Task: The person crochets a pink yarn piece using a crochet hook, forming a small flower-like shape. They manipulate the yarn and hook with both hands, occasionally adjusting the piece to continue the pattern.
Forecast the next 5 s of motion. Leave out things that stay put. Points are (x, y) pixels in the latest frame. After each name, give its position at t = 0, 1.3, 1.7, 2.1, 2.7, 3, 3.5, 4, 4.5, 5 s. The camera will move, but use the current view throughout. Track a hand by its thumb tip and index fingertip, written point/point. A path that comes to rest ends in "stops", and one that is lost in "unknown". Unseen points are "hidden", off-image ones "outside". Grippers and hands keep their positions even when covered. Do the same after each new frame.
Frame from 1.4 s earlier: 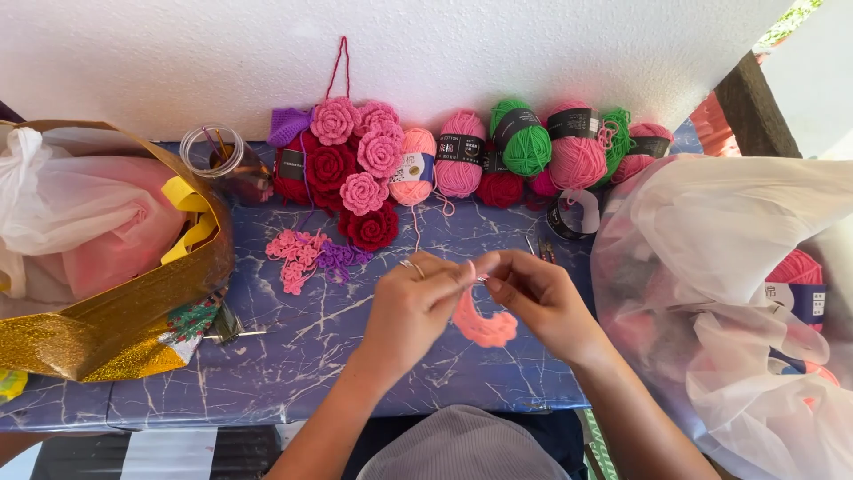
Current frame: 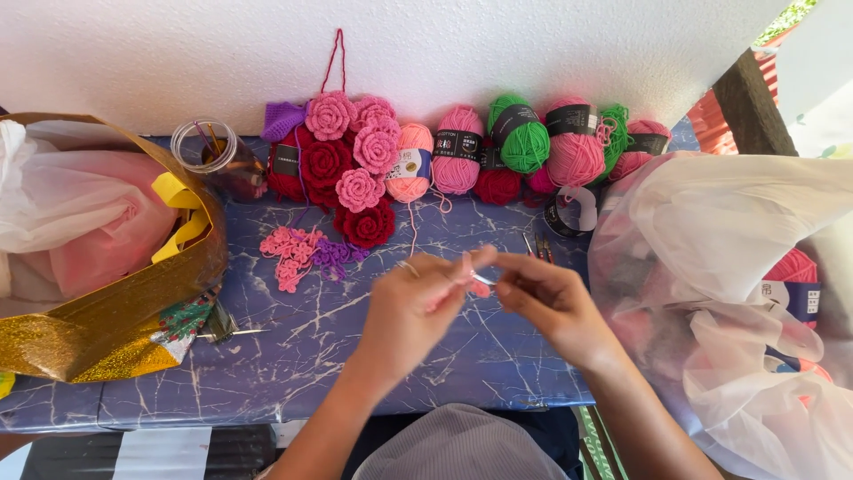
pink crochet piece: (477, 288) (448, 281) (439, 290) (475, 289) (463, 285) (447, 280) (451, 282) (457, 319) (438, 297) (431, 296)
crochet hook with red handle: (485, 280) (488, 261) (486, 253) (488, 255) (498, 258) (481, 260) (496, 258) (471, 268) (485, 285) (500, 272)
left hand: (472, 289)/(490, 257) (474, 271)/(461, 220) (450, 258)/(436, 213) (473, 283)/(490, 264) (467, 279)/(470, 236) (474, 279)/(472, 240) (457, 265)/(454, 239) (474, 281)/(493, 276) (471, 292)/(478, 263) (459, 285)/(457, 241)
right hand: (495, 288)/(484, 264) (500, 267)/(480, 248) (497, 260)/(493, 246) (500, 268)/(489, 234) (509, 269)/(498, 251) (512, 267)/(490, 264) (511, 264)/(487, 247) (486, 277)/(474, 266) (497, 289)/(486, 257) (514, 280)/(502, 254)

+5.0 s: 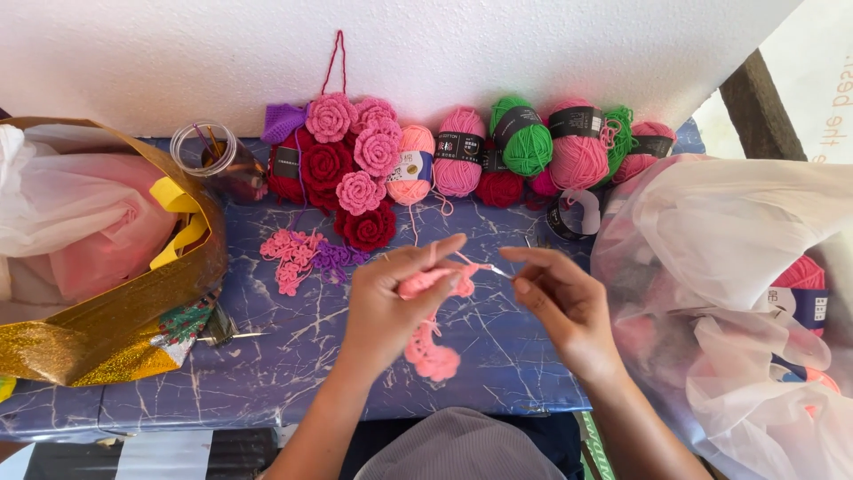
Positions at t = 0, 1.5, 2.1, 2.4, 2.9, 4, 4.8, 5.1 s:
pink crochet piece: (432, 296) (441, 289) (453, 302) (453, 297) (464, 290) (448, 280) (454, 283) (436, 295)
crochet hook with red handle: (501, 272) (486, 272) (477, 269) (513, 269) (497, 260) (484, 264) (489, 257) (501, 270)
left hand: (460, 284)/(458, 241) (474, 278)/(481, 240) (473, 285)/(491, 268) (464, 279)/(455, 232) (469, 276)/(470, 240) (471, 271)/(477, 236) (471, 279)/(471, 240) (456, 270)/(449, 233)
right hand: (515, 280)/(504, 254) (493, 273)/(474, 258) (498, 277)/(486, 253) (508, 274)/(518, 248) (510, 271)/(499, 252) (493, 268)/(473, 252) (502, 271)/(502, 235) (513, 277)/(503, 250)

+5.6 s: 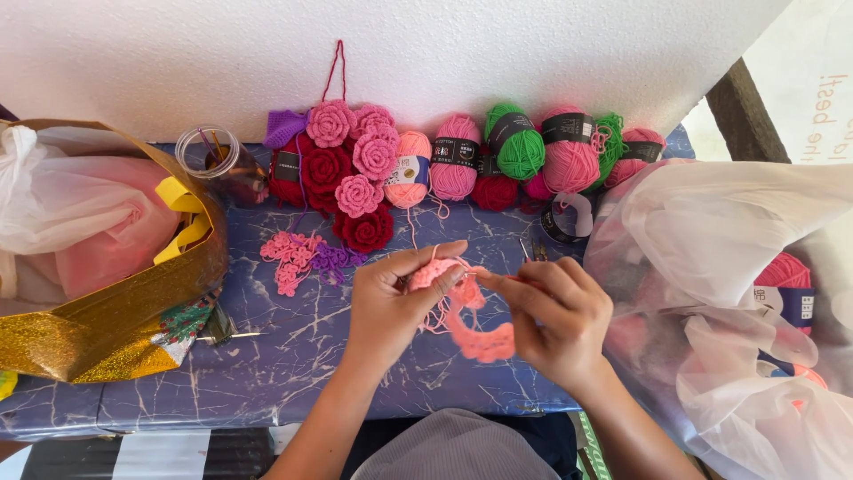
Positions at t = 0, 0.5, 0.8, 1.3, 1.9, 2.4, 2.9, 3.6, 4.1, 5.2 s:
pink crochet piece: (461, 307) (455, 295) (441, 278) (442, 304) (451, 307) (466, 308) (456, 289) (453, 292) hidden (467, 335)
crochet hook with red handle: (496, 277) (490, 272) (486, 269) (495, 272) (509, 277) (476, 278) (482, 279) (491, 281) (489, 291) (486, 306)
left hand: (463, 275)/(459, 243) (457, 271)/(454, 236) (466, 277)/(457, 235) (467, 276)/(453, 232) (462, 283)/(452, 244) (479, 298)/(474, 255) (472, 281)/(477, 249) (447, 285)/(462, 241) (482, 293)/(504, 273) (486, 313)/(485, 255)
right hand: (513, 278)/(485, 277) (507, 272)/(475, 259) (499, 272)/(475, 253) (502, 273)/(495, 265) (505, 281)/(510, 249) (496, 279)/(478, 274) (516, 277)/(487, 269) (509, 284)/(479, 269) (494, 287)/(477, 280) (502, 312)/(477, 300)

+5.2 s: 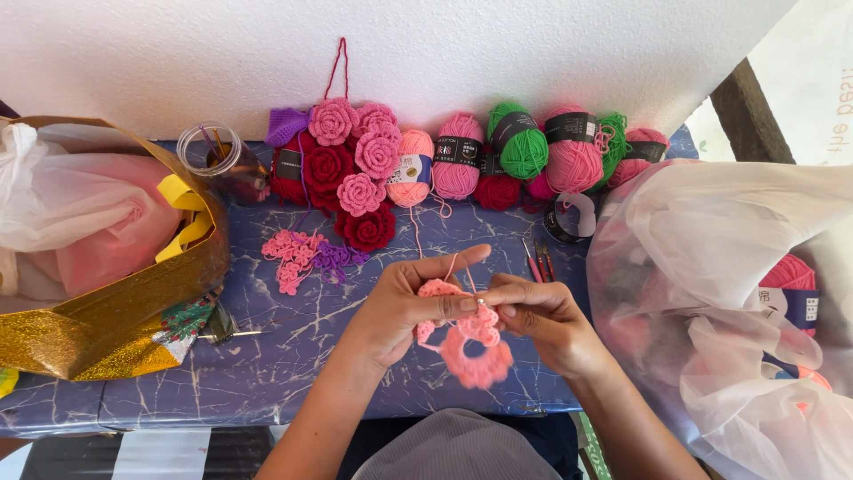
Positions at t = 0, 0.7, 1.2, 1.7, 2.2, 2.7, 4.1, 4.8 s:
pink crochet piece: (467, 333) (463, 307) (471, 290) (443, 281) (459, 323) (452, 312) (445, 302) (461, 314)
crochet hook with red handle: (485, 304) (495, 273) (494, 276) (494, 279) (481, 265) (500, 280) (500, 293) (491, 294)
left hand: (485, 311)/(484, 253) (470, 283)/(460, 239) (488, 293)/(473, 240) (461, 278)/(461, 240) (479, 285)/(485, 260) (472, 286)/(463, 248) (473, 294)/(465, 238) (485, 301)/(512, 271)
right hand: (501, 310)/(476, 298) (510, 283)/(495, 266) (502, 291)/(496, 285) (509, 284)/(486, 272) (496, 274)/(489, 269) (511, 280)/(497, 269) (516, 301)/(500, 287) (502, 293)/(485, 269)

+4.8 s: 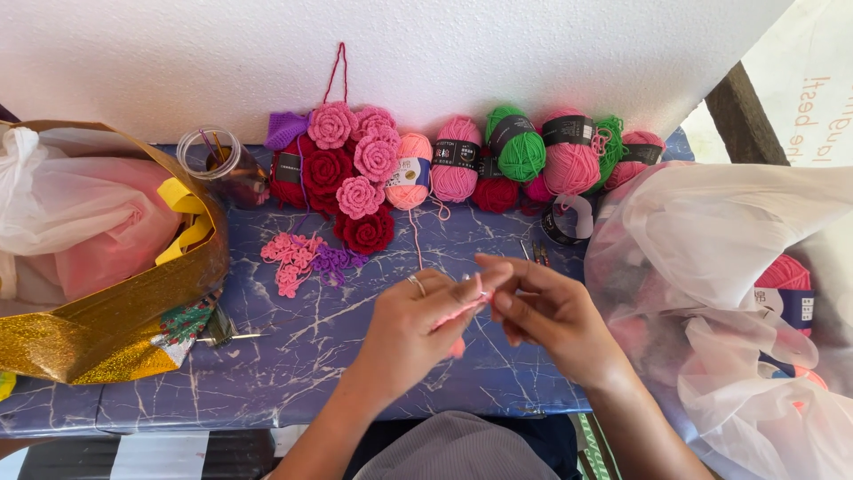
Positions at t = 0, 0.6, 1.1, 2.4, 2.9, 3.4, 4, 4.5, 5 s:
pink crochet piece: (457, 317) (456, 316) (447, 300) (431, 295) (452, 317) (440, 308) (439, 304) stops
crochet hook with red handle: (488, 297) (488, 294) (478, 274) (484, 282) (485, 272) (497, 286) (487, 285) (470, 268) (497, 269)
left hand: (481, 304)/(508, 274) (472, 308)/(482, 273) (474, 292)/(466, 259) (470, 286)/(464, 235) (478, 292)/(486, 260) (471, 293)/(465, 251) (470, 292)/(471, 254) (470, 286)/(470, 251) (448, 279)/(443, 244)
right hand: (498, 296)/(482, 273) (501, 303)/(479, 276) (525, 283)/(486, 277) (503, 283)/(472, 268) (498, 277)/(499, 270) (506, 289)/(493, 269) (496, 292)/(482, 267) (503, 276)/(480, 273) (512, 272)/(488, 263)

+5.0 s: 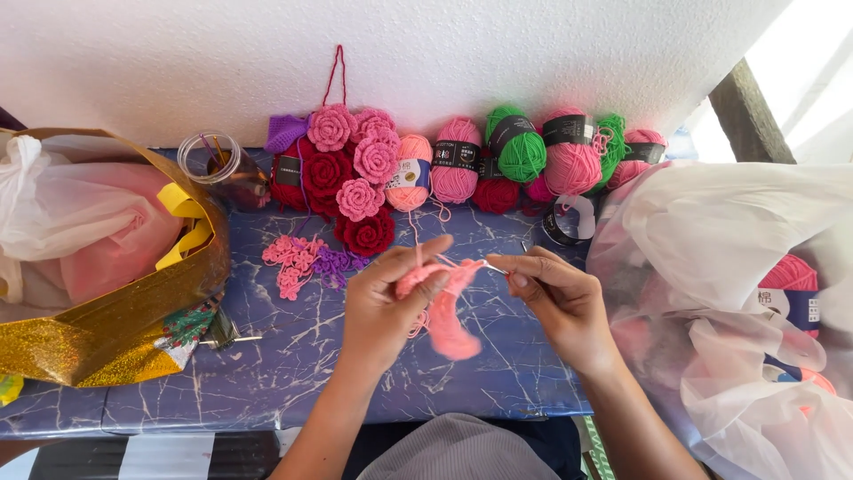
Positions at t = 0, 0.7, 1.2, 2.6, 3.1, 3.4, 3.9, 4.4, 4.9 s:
pink crochet piece: (443, 301) (451, 340) (441, 314) (436, 309) (450, 322) (460, 301) (443, 289) (440, 319) (447, 307)
crochet hook with red handle: (498, 269) (485, 290) (505, 286) (494, 289) (483, 285) (482, 269) stops
left hand: (449, 280)/(444, 244) (475, 298)/(497, 261) (467, 289)/(458, 234) (472, 300)/(470, 257) (465, 292)/(464, 265) (485, 294)/(481, 265) (467, 290)/(460, 250) (465, 285)/(449, 239) (482, 300)/(478, 262)
right hand: (513, 272)/(489, 263) (485, 288)/(472, 279) (508, 285)/(500, 256) (509, 294)/(490, 265) (531, 290)/(489, 288) (493, 285)/(490, 285) (501, 279)/(477, 265) (502, 275)/(500, 268) (498, 285)/(504, 258)

